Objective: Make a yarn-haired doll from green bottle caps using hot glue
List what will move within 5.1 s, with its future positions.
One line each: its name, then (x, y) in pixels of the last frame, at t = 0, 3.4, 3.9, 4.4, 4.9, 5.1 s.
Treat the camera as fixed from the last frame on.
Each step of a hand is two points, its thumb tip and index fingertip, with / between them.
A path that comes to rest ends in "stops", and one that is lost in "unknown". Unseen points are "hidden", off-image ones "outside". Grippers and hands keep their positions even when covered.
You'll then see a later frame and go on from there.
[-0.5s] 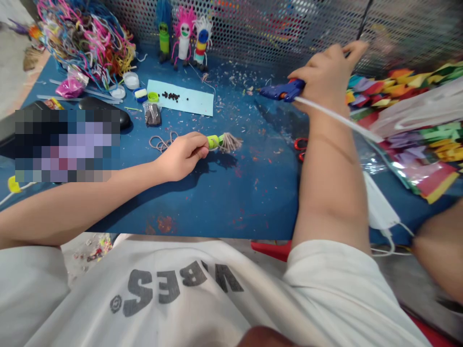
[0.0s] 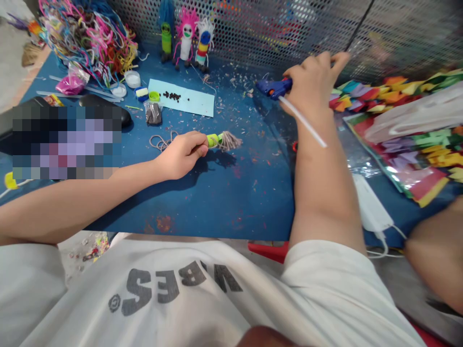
blue hot glue gun: (279, 88) (271, 79) (255, 97) stops
green bottle-cap doll with grey yarn hair: (216, 141) (219, 146) (223, 180) (196, 184) (194, 173) (193, 166)
left hand: (202, 148)/(199, 157) (208, 158)/(208, 160) (207, 188)/(202, 189) (182, 190)/(178, 199) (183, 183)/(180, 192) (183, 177)/(182, 185)
right hand: (281, 86)/(276, 79) (270, 101)/(276, 95) (267, 99)/(267, 96) (221, 168)/(192, 162) (236, 130)/(230, 135) (213, 179)/(214, 155)

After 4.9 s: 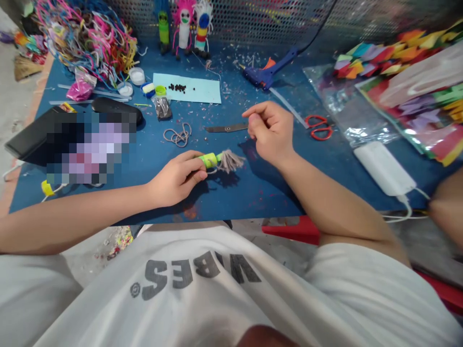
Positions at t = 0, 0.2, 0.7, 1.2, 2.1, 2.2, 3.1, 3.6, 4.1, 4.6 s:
green bottle-cap doll with grey yarn hair: (213, 161) (210, 154) (209, 154) (211, 150) (211, 150) (211, 150) (210, 151) (214, 158) (218, 164) (214, 166)
left hand: (204, 172)/(200, 181) (203, 166)/(201, 175) (206, 168)/(206, 173) (205, 176)/(213, 166) (205, 179)/(214, 165) (205, 179)/(214, 166) (201, 183)/(214, 168) (202, 187)/(211, 176) (205, 185)/(211, 176) (186, 140)/(180, 127)
right hand: (251, 112)/(243, 119) (234, 163)/(232, 140) (212, 167)/(209, 167) (227, 155)/(228, 161) (221, 153)/(226, 158) (221, 150)/(227, 158) (221, 149)/(227, 160) (244, 126)/(239, 143) (256, 87)/(254, 89) (205, 102)/(197, 97)

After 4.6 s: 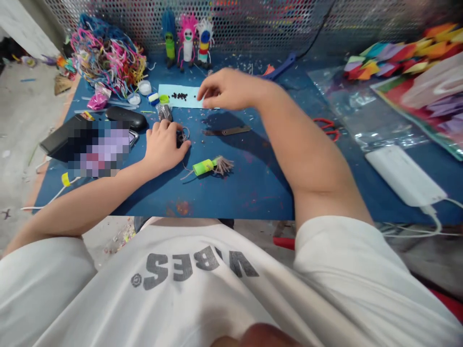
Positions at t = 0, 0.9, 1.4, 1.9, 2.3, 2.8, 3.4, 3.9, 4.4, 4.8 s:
loose grey yarn strand: (182, 135) (177, 132) (174, 136) (181, 132) (181, 129) (184, 135) (184, 135) (183, 136) (185, 141) (191, 140)
flat metal blade: (227, 131) (227, 131) (227, 131) (227, 131) (227, 131) (223, 130) (225, 119) (210, 129) (198, 135) (201, 131)
left hand: (187, 142)/(182, 131) (176, 138)/(178, 131) (171, 123)/(174, 127) (190, 134)/(187, 136) (187, 130)/(184, 137) (188, 137)/(185, 145) (185, 138)/(184, 145) (189, 137)/(184, 147) (192, 141)/(185, 149) (190, 145)/(189, 153)
right hand: (204, 108)/(198, 103) (187, 132)/(185, 125) (179, 136)/(184, 115) (172, 125)/(179, 110) (189, 115)/(192, 109) (231, 131)/(231, 129) (240, 120)/(230, 117) (222, 131)/(216, 131) (206, 137)/(208, 142) (208, 126)/(210, 134)

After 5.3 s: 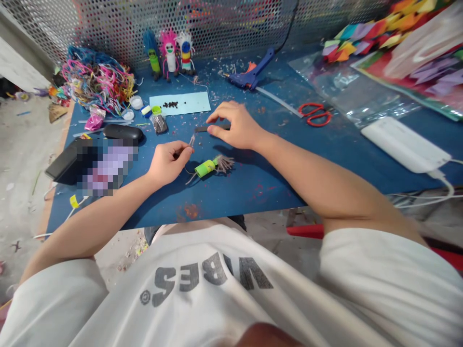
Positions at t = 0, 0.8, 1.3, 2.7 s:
loose grey yarn strand: (190, 145) (175, 150) (176, 148) (173, 151)
left hand: (191, 149)/(192, 156) (186, 150)/(187, 130) (199, 152)/(197, 165) (172, 133)/(178, 132)
right hand: (207, 131)/(208, 128) (199, 141)/(200, 143) (208, 122)/(204, 129) (198, 146)/(200, 146)

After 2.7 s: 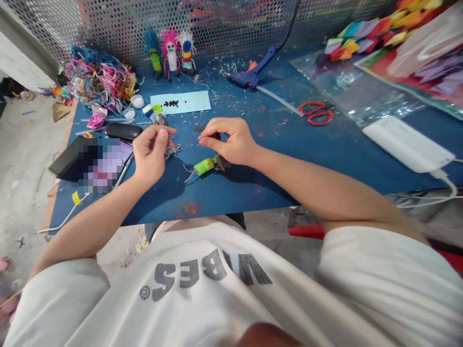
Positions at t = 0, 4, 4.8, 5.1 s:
blue hot glue gun: (252, 77) (248, 67) (245, 83) (245, 83)
green bottle-cap doll with grey yarn hair: (208, 166) (222, 125) (199, 151) (197, 159)
left hand: (171, 132)/(177, 131) (225, 137)/(220, 143) (198, 162)/(198, 169) (197, 170)/(195, 177)
right hand: (197, 145)/(199, 145) (259, 66)/(259, 62) (203, 168)/(189, 161) (199, 174)/(192, 172)

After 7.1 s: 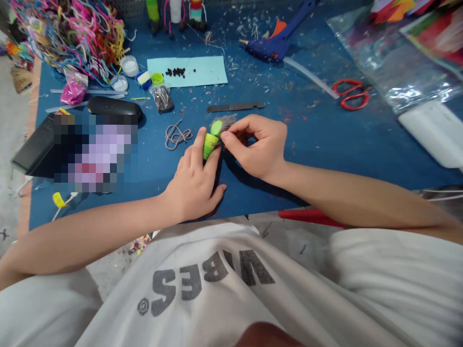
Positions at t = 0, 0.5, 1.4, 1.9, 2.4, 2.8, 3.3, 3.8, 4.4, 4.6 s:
green bottle-cap doll with grey yarn hair: (213, 139) (213, 139) (215, 141) (219, 142) (219, 149) (211, 145) (213, 141) (211, 140) (208, 138) (202, 132)
left hand: (227, 186)/(225, 147) (228, 185)/(223, 147) (222, 189)/(221, 153) (220, 190)/(223, 155) (216, 169)/(208, 148) (215, 155)/(207, 146) (223, 161)/(206, 143) (218, 154)/(202, 143) (217, 150)/(201, 140) (210, 140)/(196, 136)
right hand: (218, 133)/(225, 141) (219, 133)/(227, 142) (220, 158)/(209, 125) (223, 160)/(213, 129) (227, 164)/(215, 139) (232, 159)/(223, 134) (225, 140)/(221, 138) (224, 143)/(225, 134) (237, 141)/(232, 136) (295, 104)/(283, 101)

